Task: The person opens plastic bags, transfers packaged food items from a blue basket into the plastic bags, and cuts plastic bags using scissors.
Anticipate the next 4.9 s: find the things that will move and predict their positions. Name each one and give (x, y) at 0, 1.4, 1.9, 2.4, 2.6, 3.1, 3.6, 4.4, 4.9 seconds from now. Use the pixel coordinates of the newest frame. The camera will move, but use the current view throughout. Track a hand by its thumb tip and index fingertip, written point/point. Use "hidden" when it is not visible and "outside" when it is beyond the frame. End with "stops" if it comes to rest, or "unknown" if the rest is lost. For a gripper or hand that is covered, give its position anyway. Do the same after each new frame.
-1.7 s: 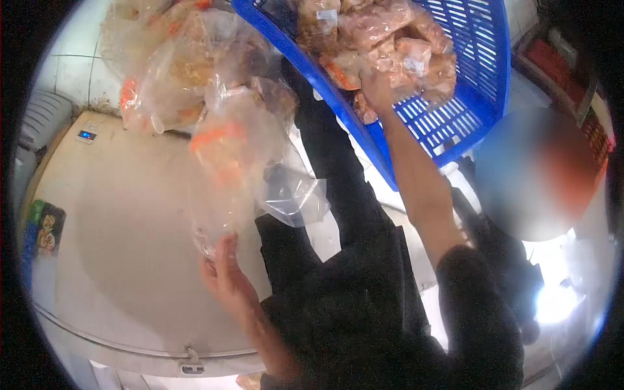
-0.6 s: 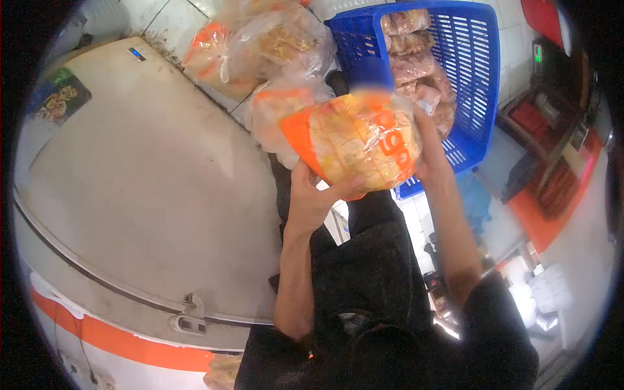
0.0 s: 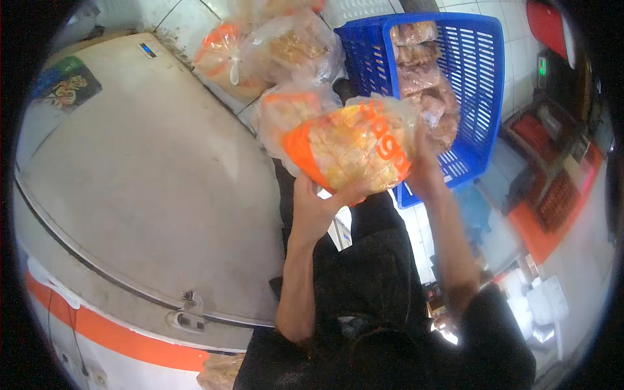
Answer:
clear plastic bag with orange packs inside: (291, 112) (393, 15) outside outside stops
orange and yellow printed food pack: (351, 146) (435, 240) (419, 230) (417, 204) (410, 185) (413, 145) (394, 141) outside outside
clear plastic bag of brown food packs: (294, 49) (294, 49) (294, 49) (294, 49) (294, 49) (296, 44) (303, 28) (276, 46) (280, 45)
right hand: (410, 131)/(388, 115) (475, 231)/(449, 192) (467, 215)/(437, 185) (449, 194)/(426, 178) (439, 169)/(410, 152) (443, 136)/(414, 116) (425, 128)/(399, 111) outside (307, 2)/outside

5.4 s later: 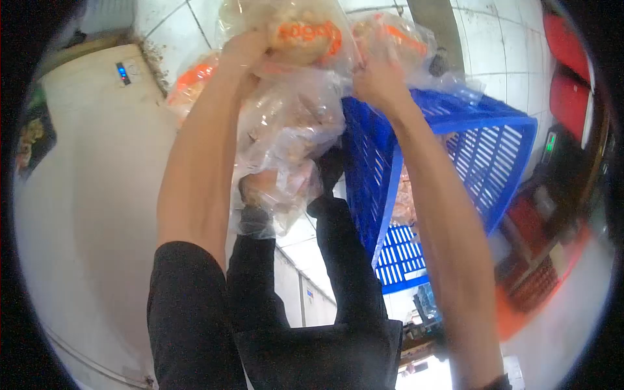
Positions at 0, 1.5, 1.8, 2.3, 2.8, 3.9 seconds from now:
yellowish translucent plastic bag of food: (288, 31) (283, 18) stops
left hand: (271, 31)/(266, 32) (343, 270)/(326, 247) (286, 376)/(263, 365) unknown
right hand: (357, 68)/(357, 39) (391, 279)/(396, 267) (411, 300)/(410, 286) (412, 382)/(415, 367) outside unknown

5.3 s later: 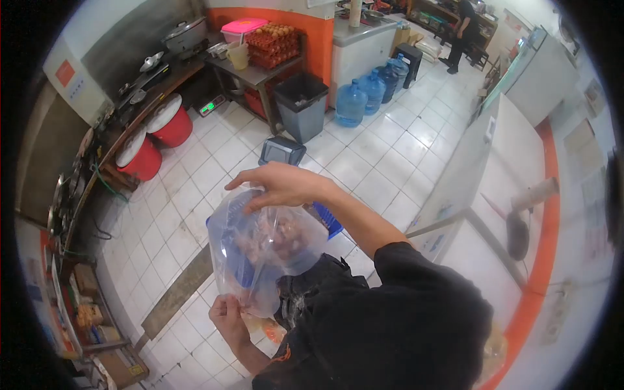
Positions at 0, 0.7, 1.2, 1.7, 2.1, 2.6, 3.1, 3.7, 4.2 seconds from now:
large clear plastic bag: (263, 244) (240, 272) (233, 317) (229, 319) (224, 314) (224, 303) (164, 316) (261, 300) (299, 317)
left hand: (234, 295)/(236, 299) (222, 313)/(226, 317) (231, 350)/(238, 352) (242, 375)/(236, 380) (246, 349)/(221, 356) (231, 314)/(227, 314) (172, 365)/(164, 368) (279, 341)/(283, 343) (299, 327)/(310, 334)
right hand: (250, 214)/(234, 189) (235, 305)/(233, 293) (233, 304)/(237, 305) (217, 275)/(214, 264) (212, 295)/(201, 281) (216, 288)/(205, 282) (148, 260)/(137, 251) (257, 277)/(255, 277) (264, 240)/(272, 226)

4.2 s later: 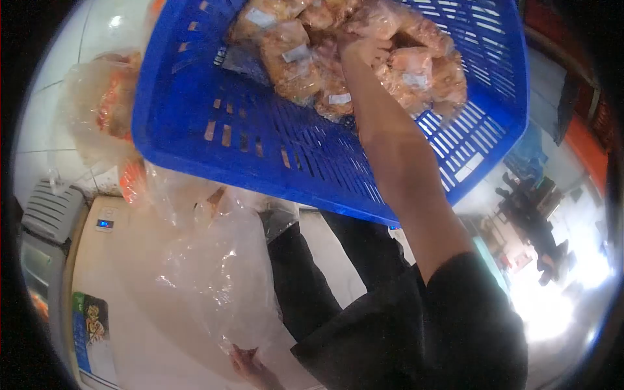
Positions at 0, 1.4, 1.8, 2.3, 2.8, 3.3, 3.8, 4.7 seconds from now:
large clear plastic bag: (224, 273) (234, 346) (220, 378) outside (217, 364) (255, 365) (260, 331) (288, 338)
labelled pack of pink chicken: (356, 39) (430, 272) (409, 352) (317, 389) (411, 346) (490, 308) (460, 170) (434, 236)
left hand: (246, 357)/(238, 341) outside outside outside outside/(248, 387) (313, 383)/(301, 374) (303, 372)/(302, 364) (290, 374)/(298, 370)
right hand: (338, 30)/(387, 47) (438, 302)/(389, 314) (402, 368)/(353, 357) outside/(334, 377) (400, 361)/(388, 337) (436, 321)/(424, 274) (502, 163)/(460, 143) (445, 252)/(460, 214)

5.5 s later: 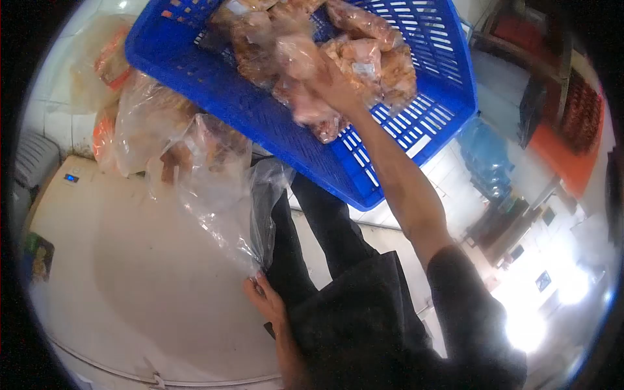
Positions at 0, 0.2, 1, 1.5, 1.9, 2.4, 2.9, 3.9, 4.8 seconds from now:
large clear plastic bag: (234, 205) (233, 211) (231, 218) (229, 240) (222, 253) (220, 260) (222, 264) (211, 301) (237, 206)
labelled pack of pink chicken: (304, 83) (282, 60) stops
flat pack of orange marinated chicken: (339, 57) (327, 66) (331, 106) (443, 175) (465, 207) (466, 225) (459, 224) (338, 299) (228, 177)
left hand: (258, 276)/(260, 281) (259, 274)/(264, 274) (256, 284)/(263, 284) (249, 309)/(257, 302) (243, 315)/(253, 308) (237, 319)/(248, 313) (236, 324)/(245, 320) (246, 364)/(253, 351) (229, 302)/(236, 287)
right hand: (306, 79)/(325, 59) (320, 77)/(350, 57) (325, 100)/(334, 83) (429, 178)/(387, 151) (446, 249)/(401, 214) (428, 294)/(336, 265) (427, 292)/(334, 302) (294, 264)/(285, 217) (378, 126)/(385, 114)

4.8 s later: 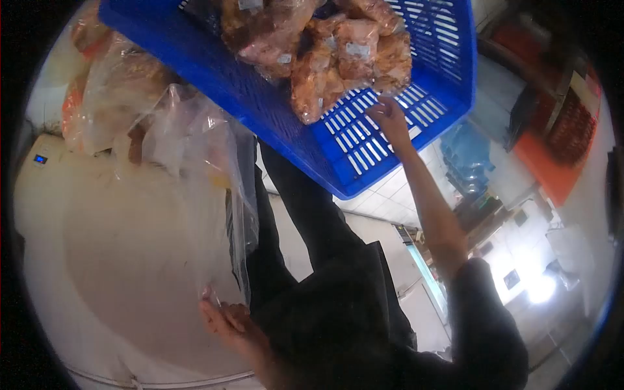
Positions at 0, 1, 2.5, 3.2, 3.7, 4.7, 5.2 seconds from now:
large clear plastic bag: (210, 190) (216, 188) (239, 168) (243, 166) (241, 165) (245, 154) (249, 151)
labelled pack of yellowish chicken pieces: (314, 83) (314, 83) (305, 159) (321, 159) (362, 163) (325, 150) (328, 148)
left hand: (202, 304)/(208, 285) (215, 275)/(213, 267) (311, 193)/(298, 173) (319, 215)/(293, 178) (298, 212)/(283, 182) (330, 202)/(306, 168) (340, 205)/(313, 169)
right hand: (369, 111)/(378, 99) (351, 49)/(383, 32) (315, 228)/(372, 165) (334, 198)/(336, 173) (395, 185)/(346, 174) (336, 235)/(377, 155) (342, 229)/(380, 156)

